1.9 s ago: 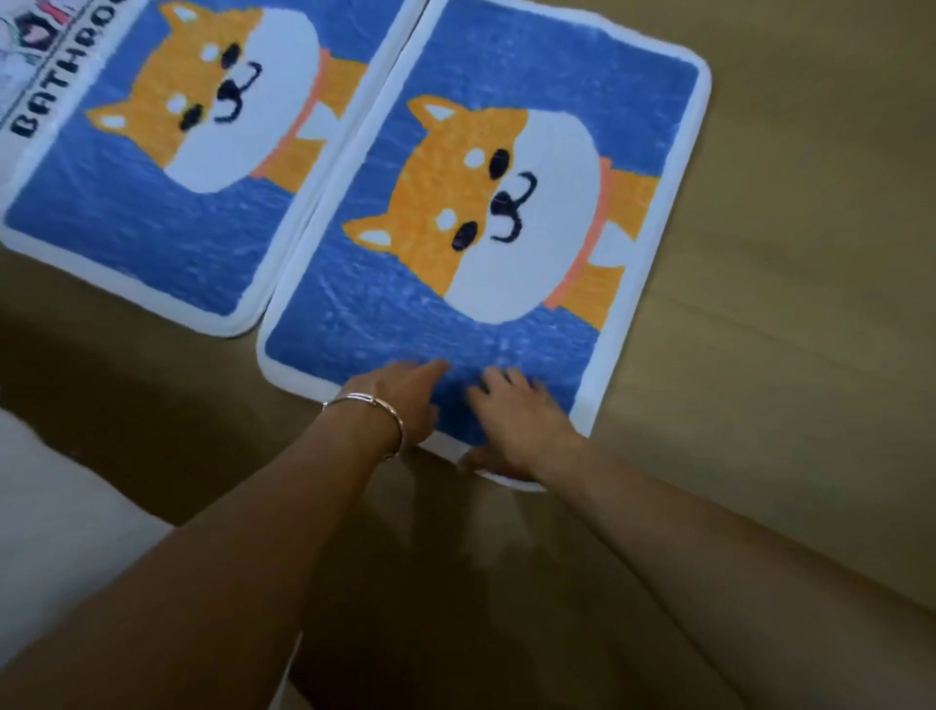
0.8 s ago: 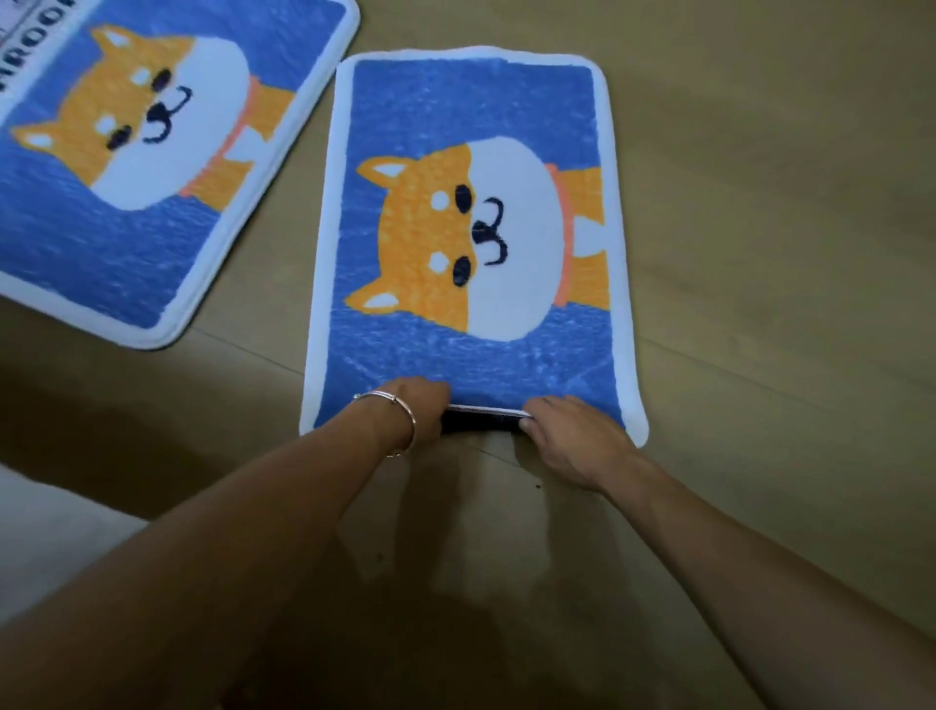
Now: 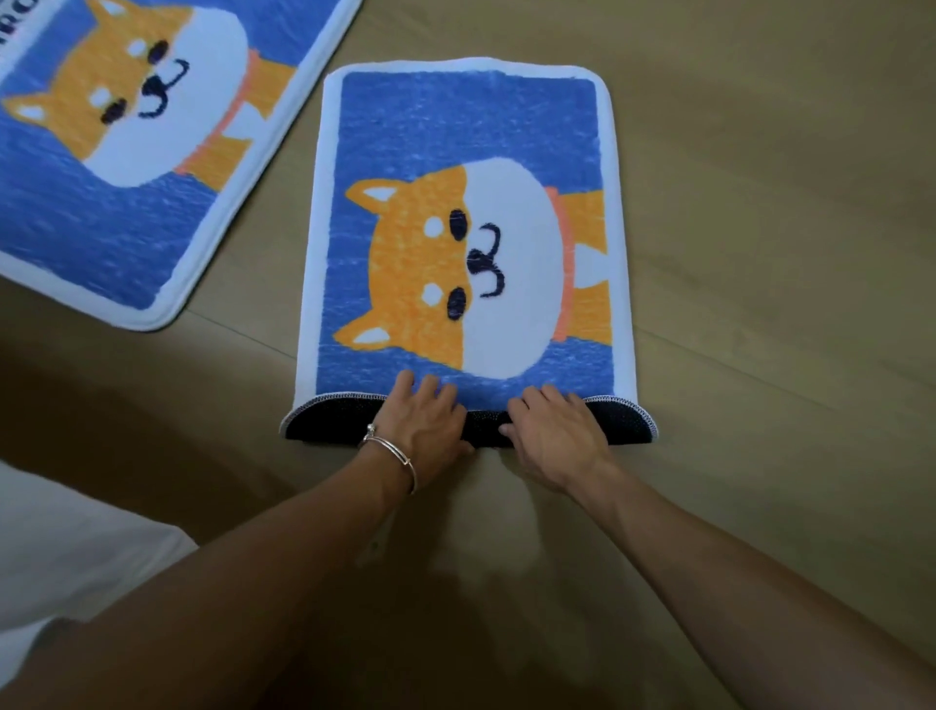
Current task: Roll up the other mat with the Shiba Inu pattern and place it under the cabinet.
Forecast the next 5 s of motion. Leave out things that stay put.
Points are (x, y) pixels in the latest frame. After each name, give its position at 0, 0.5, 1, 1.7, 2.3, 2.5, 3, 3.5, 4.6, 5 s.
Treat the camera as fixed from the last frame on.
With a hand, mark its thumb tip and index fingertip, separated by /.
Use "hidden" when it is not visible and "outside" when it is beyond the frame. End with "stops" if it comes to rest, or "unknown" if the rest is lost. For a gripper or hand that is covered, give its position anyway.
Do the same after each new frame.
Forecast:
blue Shiba Inu mat: (468, 261) (464, 267) (466, 275) (453, 286) (452, 290) (451, 290) (443, 300) (443, 299) (446, 300) (453, 314)
left hand: (474, 433)/(447, 402) (443, 432)/(443, 414) (423, 437)/(431, 419) (435, 444)/(444, 430) (437, 444)/(443, 416) (438, 442)/(442, 426) (426, 449)/(434, 430) (429, 443)/(438, 417) (434, 429)/(443, 401) (442, 445)/(452, 409)
right hand: (498, 413)/(513, 406) (524, 444)/(511, 425) (497, 449)/(511, 451) (507, 433)/(496, 421) (491, 436)/(484, 424) (491, 439)/(481, 414) (491, 445)/(481, 422) (485, 431)/(480, 421) (496, 412)/(476, 384) (485, 443)/(481, 407)

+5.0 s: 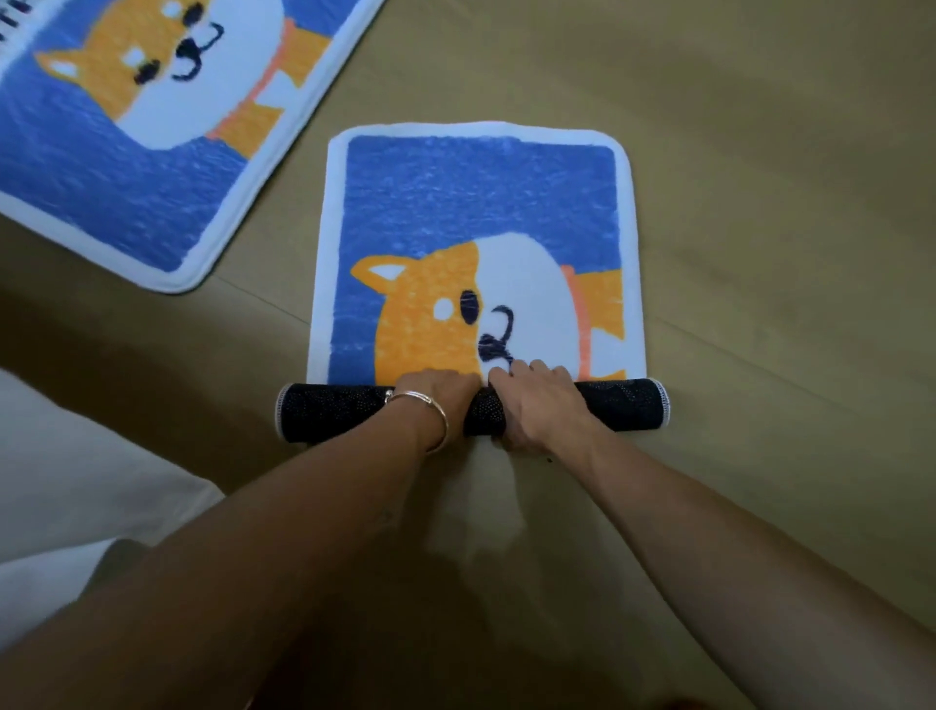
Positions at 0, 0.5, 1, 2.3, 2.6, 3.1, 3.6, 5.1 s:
blue Shiba Inu mat: (477, 293) (469, 301) (467, 304) (457, 315) (460, 329) (445, 338) (447, 341) (453, 376)
left hand: (459, 422)/(470, 388) (467, 436)/(470, 404) (453, 427)/(459, 387) (461, 422)/(453, 375) (465, 419)/(459, 380) (450, 423)/(460, 353) stops
right hand: (502, 422)/(499, 386) (496, 422)/(495, 380) (489, 419)/(482, 376) (484, 409)/(480, 365) (477, 425)/(482, 384) (488, 420)/(486, 376) (490, 421)/(496, 375) (485, 420)/(470, 358)

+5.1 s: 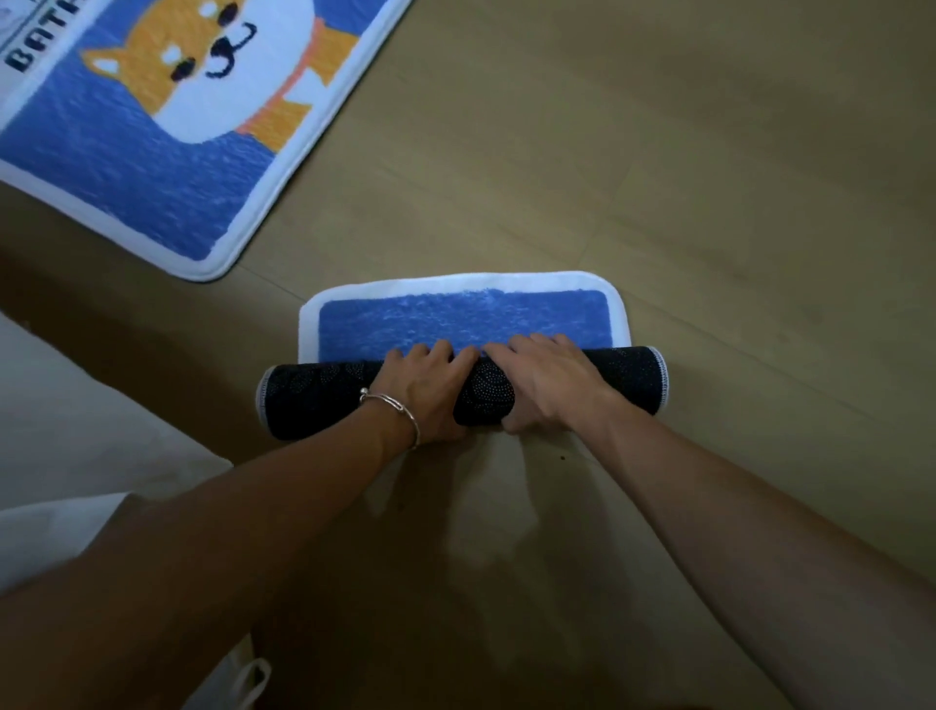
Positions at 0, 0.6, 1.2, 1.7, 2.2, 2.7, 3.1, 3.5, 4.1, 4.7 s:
blue Shiba Inu mat: (468, 369) (472, 378) (470, 391) (472, 392) (476, 387) outside hidden hidden hidden hidden
left hand: (476, 416)/(473, 346) (475, 411)/(479, 355) (473, 423)/(475, 365) (461, 438)/(483, 322) (463, 420)/(472, 348) (560, 30)/outside unknown
right hand: (498, 414)/(486, 352) (485, 427)/(493, 348) (474, 429)/(489, 379) (471, 423)/(496, 342) (494, 428)/(510, 361) (634, 25)/outside unknown

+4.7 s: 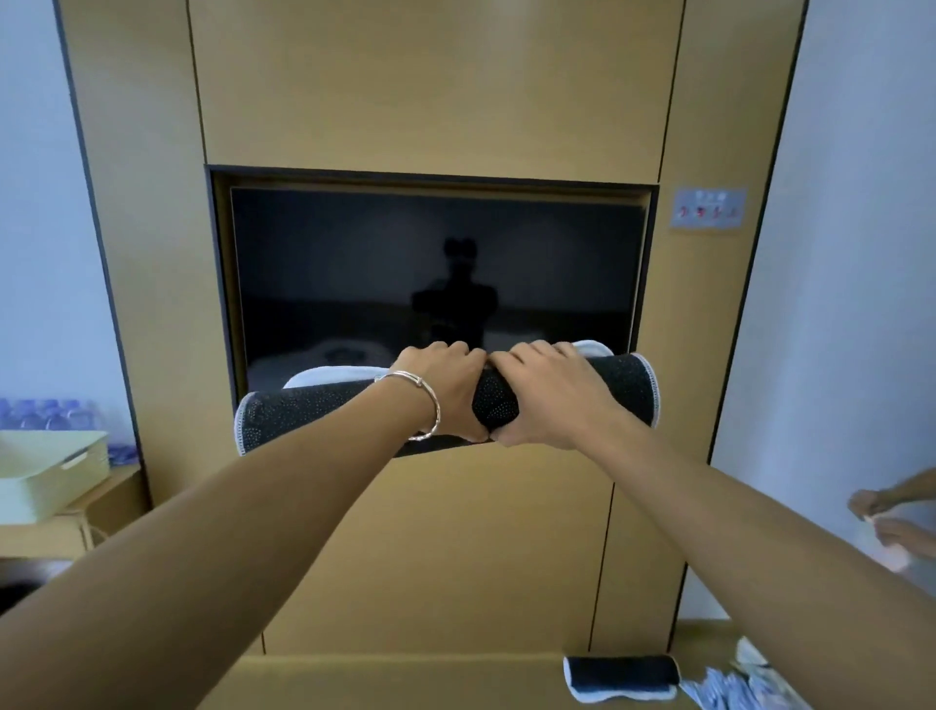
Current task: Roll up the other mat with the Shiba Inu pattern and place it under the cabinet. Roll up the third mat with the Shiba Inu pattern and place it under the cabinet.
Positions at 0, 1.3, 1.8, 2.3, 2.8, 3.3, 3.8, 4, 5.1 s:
blue Shiba Inu mat: (461, 401) (522, 410) (542, 468) (528, 579) (503, 658) (513, 666) stops
left hand: (491, 430)/(474, 378) (499, 428)/(520, 375) (531, 479)/(528, 455) (519, 589)/(516, 570) (487, 669)/(488, 649) (494, 688)/(496, 657) (512, 674)/(510, 646) (522, 628)/(521, 620) (519, 391)/(516, 393)
right hand: (487, 428)/(493, 369) (538, 433)/(531, 386) (575, 486)/(563, 450) (565, 597)/(555, 572) (535, 670)/(526, 647) (540, 680)/(533, 655) (539, 681)/(540, 664) (546, 634)/(546, 629) (548, 398)/(544, 401)

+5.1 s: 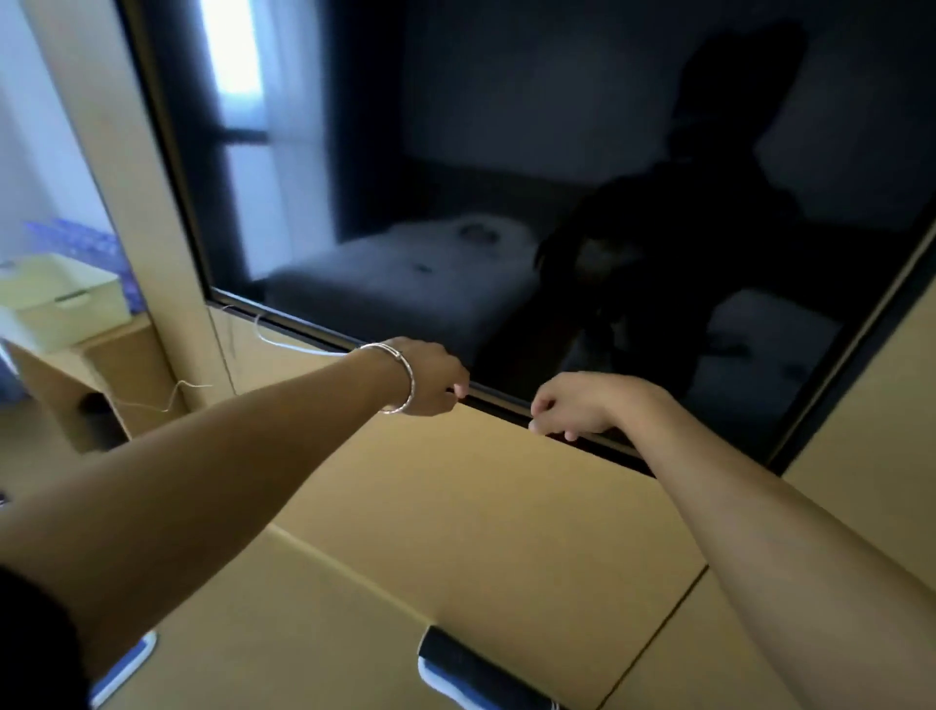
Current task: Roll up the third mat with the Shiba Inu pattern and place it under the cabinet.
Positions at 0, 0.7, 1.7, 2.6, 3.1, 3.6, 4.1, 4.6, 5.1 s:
blue Shiba Inu mat: (123, 668) (123, 668) (123, 668) (123, 668) (70, 700) (153, 671) (130, 673) (165, 655) (177, 645)
left hand: (461, 391)/(470, 387) outside outside outside outside outside outside outside outside
right hand: (529, 425)/(532, 423) outside outside outside outside outside/(133, 707) outside outside outside

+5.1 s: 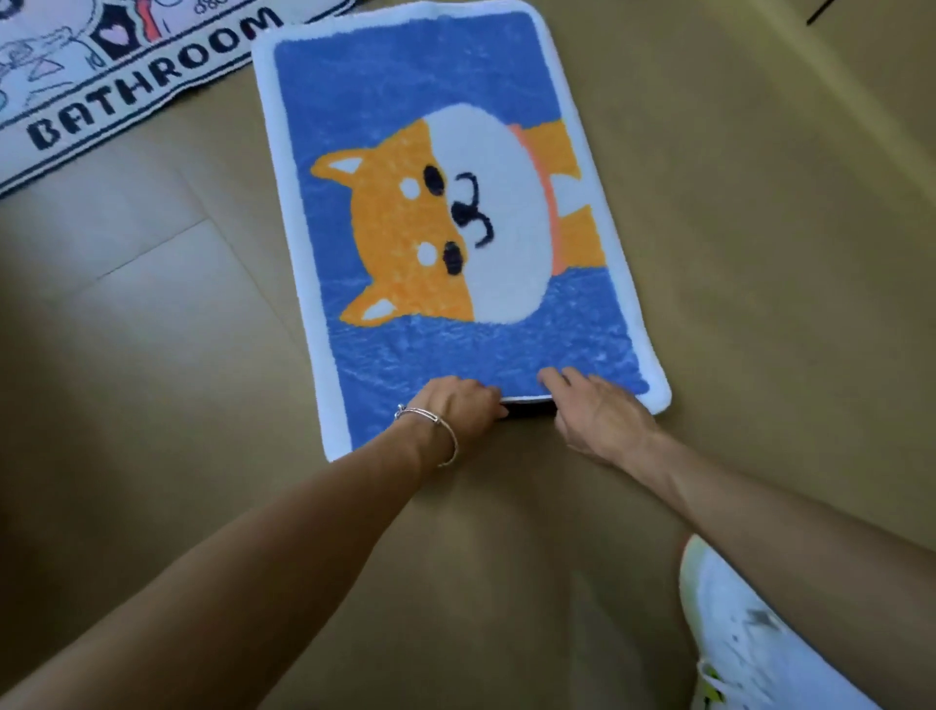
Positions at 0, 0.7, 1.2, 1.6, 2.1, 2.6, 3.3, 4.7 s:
blue Shiba Inu mat: (456, 223) (448, 220) (457, 229) (448, 274) (443, 280) (437, 280) (436, 279) (429, 299)
left hand: (506, 395)/(488, 394) (469, 438)/(452, 412) (496, 382)/(469, 378) (477, 444)/(468, 431) (464, 457)/(460, 424) (468, 439)/(474, 410) (463, 430)/(470, 404) (450, 436)/(456, 423)
right hand: (558, 403)/(544, 379) (551, 400)/(538, 391) (542, 374)/(547, 369) (563, 424)/(558, 419) (558, 426)/(548, 426) (547, 420)/(531, 416) (538, 419)/(518, 405) (527, 426)/(498, 400)

